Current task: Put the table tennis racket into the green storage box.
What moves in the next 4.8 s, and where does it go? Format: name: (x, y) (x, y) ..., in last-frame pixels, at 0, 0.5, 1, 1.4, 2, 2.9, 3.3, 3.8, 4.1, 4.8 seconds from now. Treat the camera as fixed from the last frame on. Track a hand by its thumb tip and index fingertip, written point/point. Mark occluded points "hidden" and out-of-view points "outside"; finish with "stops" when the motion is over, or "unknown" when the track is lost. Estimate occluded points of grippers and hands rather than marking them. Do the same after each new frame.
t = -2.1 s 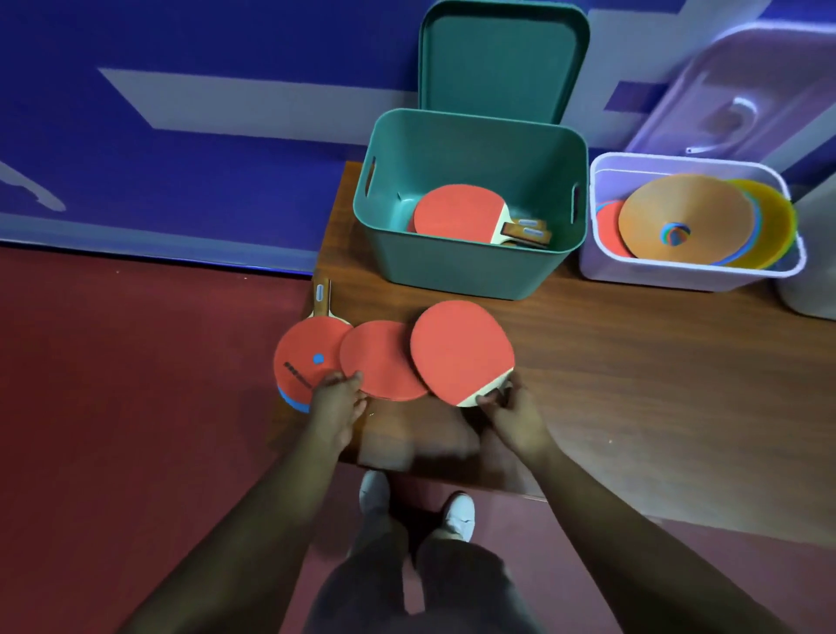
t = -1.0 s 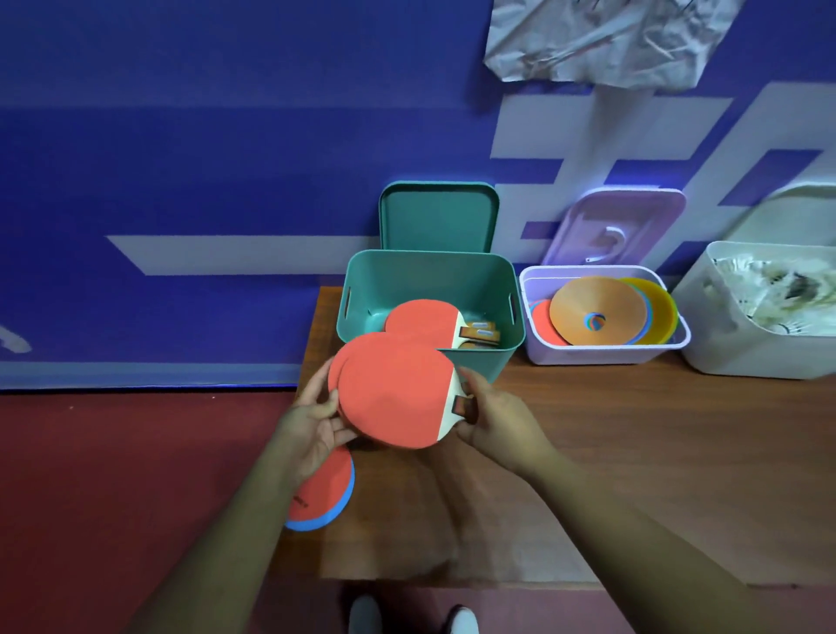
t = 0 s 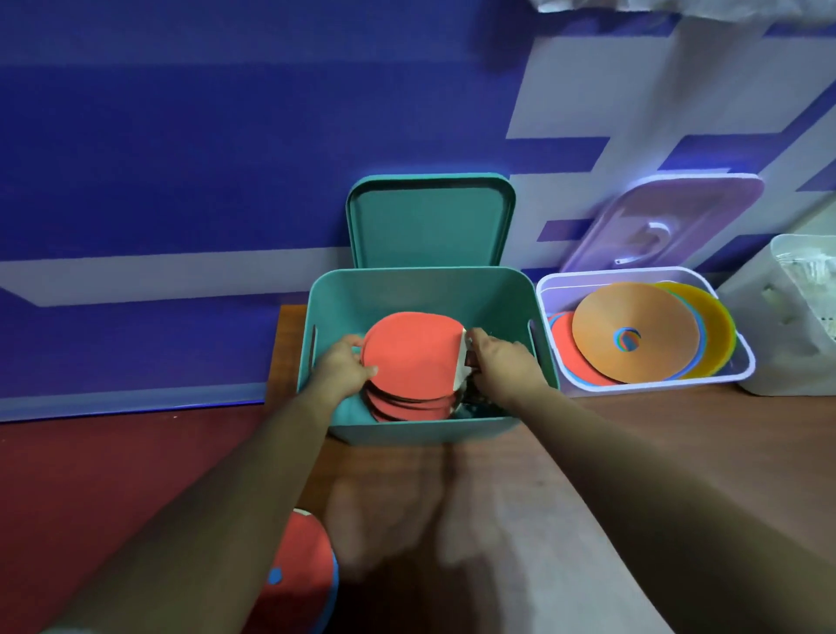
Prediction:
red table tennis racket: (285, 556) (285, 556) (285, 556) (279, 551) (221, 427) (459, 380) (451, 369) (450, 331) (431, 348) (429, 358)
red flat marker disc: (278, 575) (278, 575) (278, 575) (278, 576) (209, 461) (437, 388) (436, 378) (363, 368) (364, 375) (361, 380)
blue flat marker disc: (285, 588) (285, 588) (285, 588) (284, 595) (202, 488) (424, 406) (420, 393) (345, 387) (316, 395) (355, 396)
left hand: (374, 376)/(362, 351) (232, 361)/(238, 349) (209, 560)/(197, 547) (252, 589)/(242, 575) (153, 487)/(164, 461) (363, 366)/(381, 355) (355, 363)/(344, 397) (266, 370)/(273, 388) (242, 377)/(247, 399) (298, 372)/(309, 374)
right hand: (481, 373)/(476, 347) (368, 389)/(374, 359) (303, 545)/(323, 536) (294, 570)/(304, 551) (246, 469)/(250, 462) (537, 363)/(530, 354) (527, 352)/(517, 339) (529, 341)/(529, 333) (499, 358)/(506, 346) (403, 397)/(414, 396)

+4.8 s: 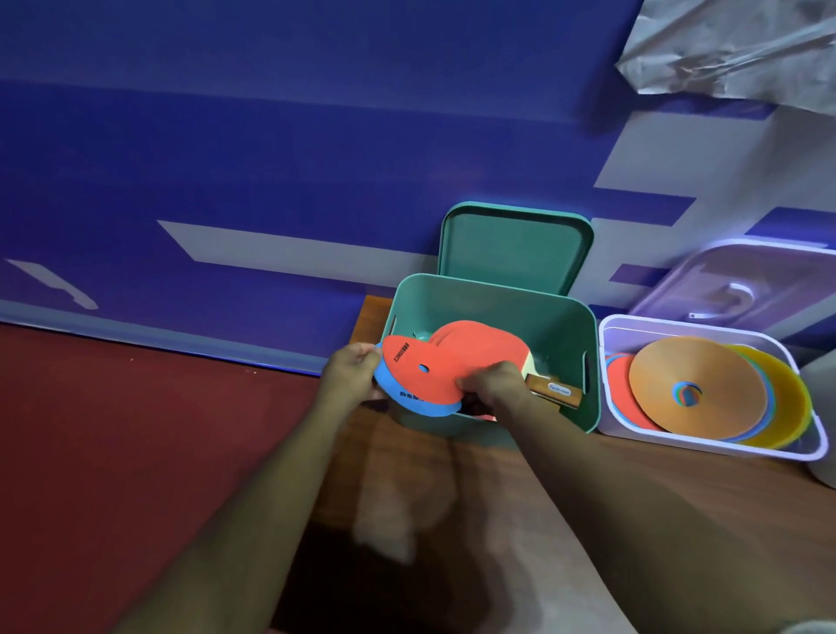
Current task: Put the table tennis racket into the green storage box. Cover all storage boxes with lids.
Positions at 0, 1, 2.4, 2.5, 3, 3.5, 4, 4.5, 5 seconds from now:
red flat marker disc: (425, 369) (666, 384) (694, 389) (694, 389) (694, 389) hidden hidden hidden hidden
blue flat marker disc: (417, 380) (659, 396) (694, 397) (694, 397) (694, 397) hidden hidden hidden hidden
purple lid with handle: (738, 293) (738, 293) (722, 287) (740, 277) (772, 328) (725, 395) (690, 386) (674, 385) (677, 383)
left hand: (378, 349)/(386, 352) (629, 366)/(646, 347) (727, 271)/(704, 262) (755, 246)/(726, 243) (772, 322)/(782, 330) (684, 357)/(661, 375) (651, 368)/(610, 362) (629, 366)/(594, 352) (632, 364)/(596, 356)
right hand: (456, 392)/(465, 393) (722, 417)/(716, 405) outside/(834, 275) outside outside outside (826, 370)/(825, 383) (797, 369)/(797, 373) (799, 369)/(800, 382)

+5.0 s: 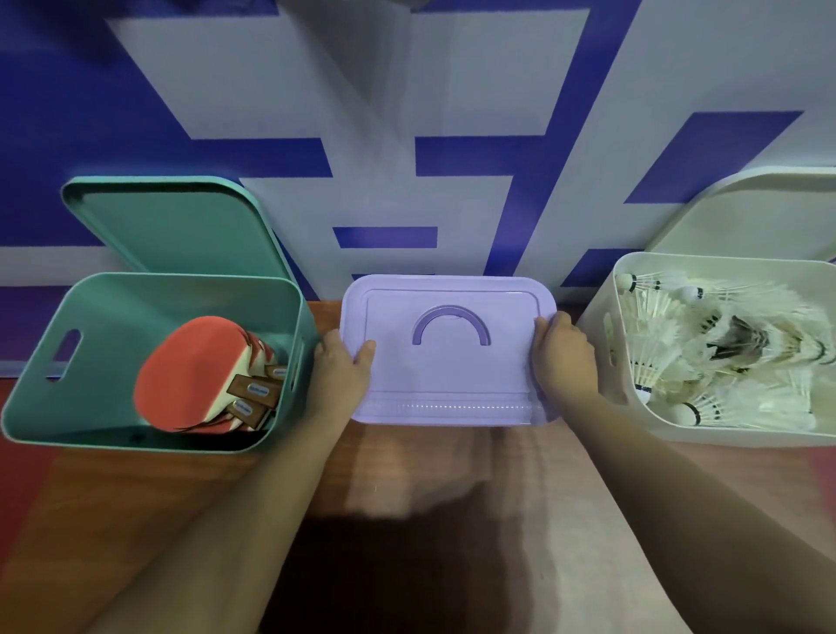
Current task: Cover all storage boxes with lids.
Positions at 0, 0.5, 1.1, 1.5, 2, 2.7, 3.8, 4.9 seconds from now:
purple lid with handle: (449, 349) (449, 353) (443, 364) stops
green lid: (176, 229) (176, 229) (176, 229) (176, 229) (191, 229) (8, 278) (230, 344) (249, 349)
left hand: (368, 343)/(342, 336) (364, 342)/(342, 337) (361, 345)/(338, 323) (67, 258)/(58, 244) (102, 233)/(95, 217) outside (20, 368)/(18, 372) (41, 353)/(21, 375)
right hand: (546, 319)/(555, 332) (544, 325)/(550, 334) (524, 323)/(554, 306) (264, 259)/(316, 243) (184, 198)/(244, 202) outside/(12, 251) (277, 330)/(289, 341) (281, 332)/(294, 338)

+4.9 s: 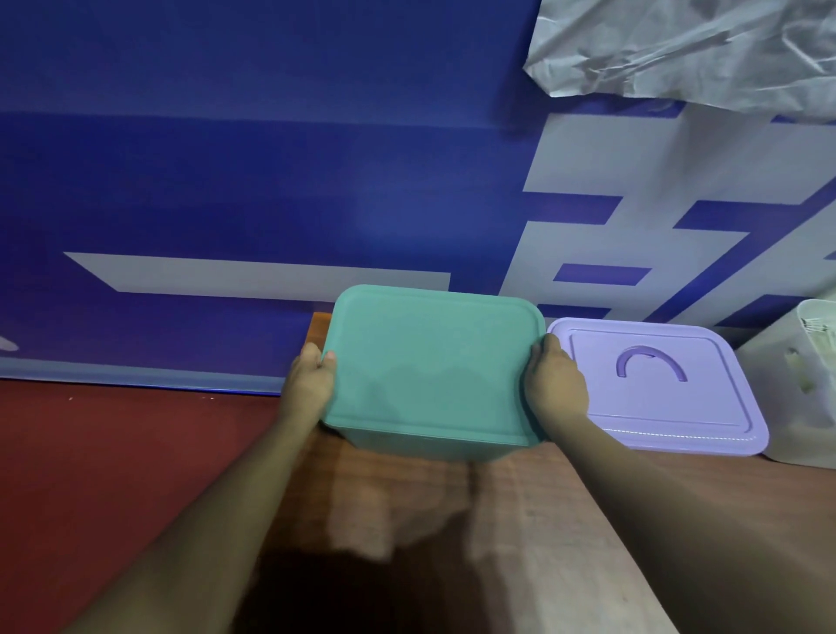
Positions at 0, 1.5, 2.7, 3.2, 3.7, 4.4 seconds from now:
green lid: (436, 365) (439, 363) (429, 349) stops
left hand: (328, 353)/(319, 370) (339, 352)/(327, 345) outside outside outside outside
right hand: (543, 347)/(542, 353) (546, 344)/(553, 349) outside outside outside outside

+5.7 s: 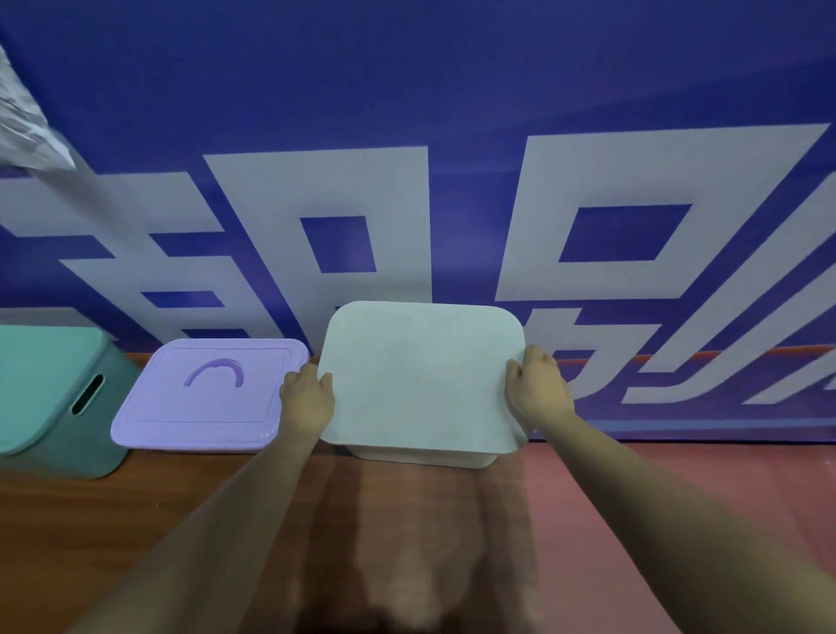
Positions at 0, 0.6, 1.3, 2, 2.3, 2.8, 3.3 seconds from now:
left hand: (323, 371)/(315, 370) (326, 365)/(324, 355) (333, 363)/(325, 366) (336, 364)/(323, 352) (334, 352)/(329, 333) (336, 358)/(322, 338) (324, 359)/(307, 349)
right hand: (515, 360)/(526, 360) (511, 357)/(518, 361) (516, 348)/(520, 364) (512, 339)/(512, 355) (510, 342)/(512, 334) (511, 343)/(510, 343) (494, 341)/(518, 335)

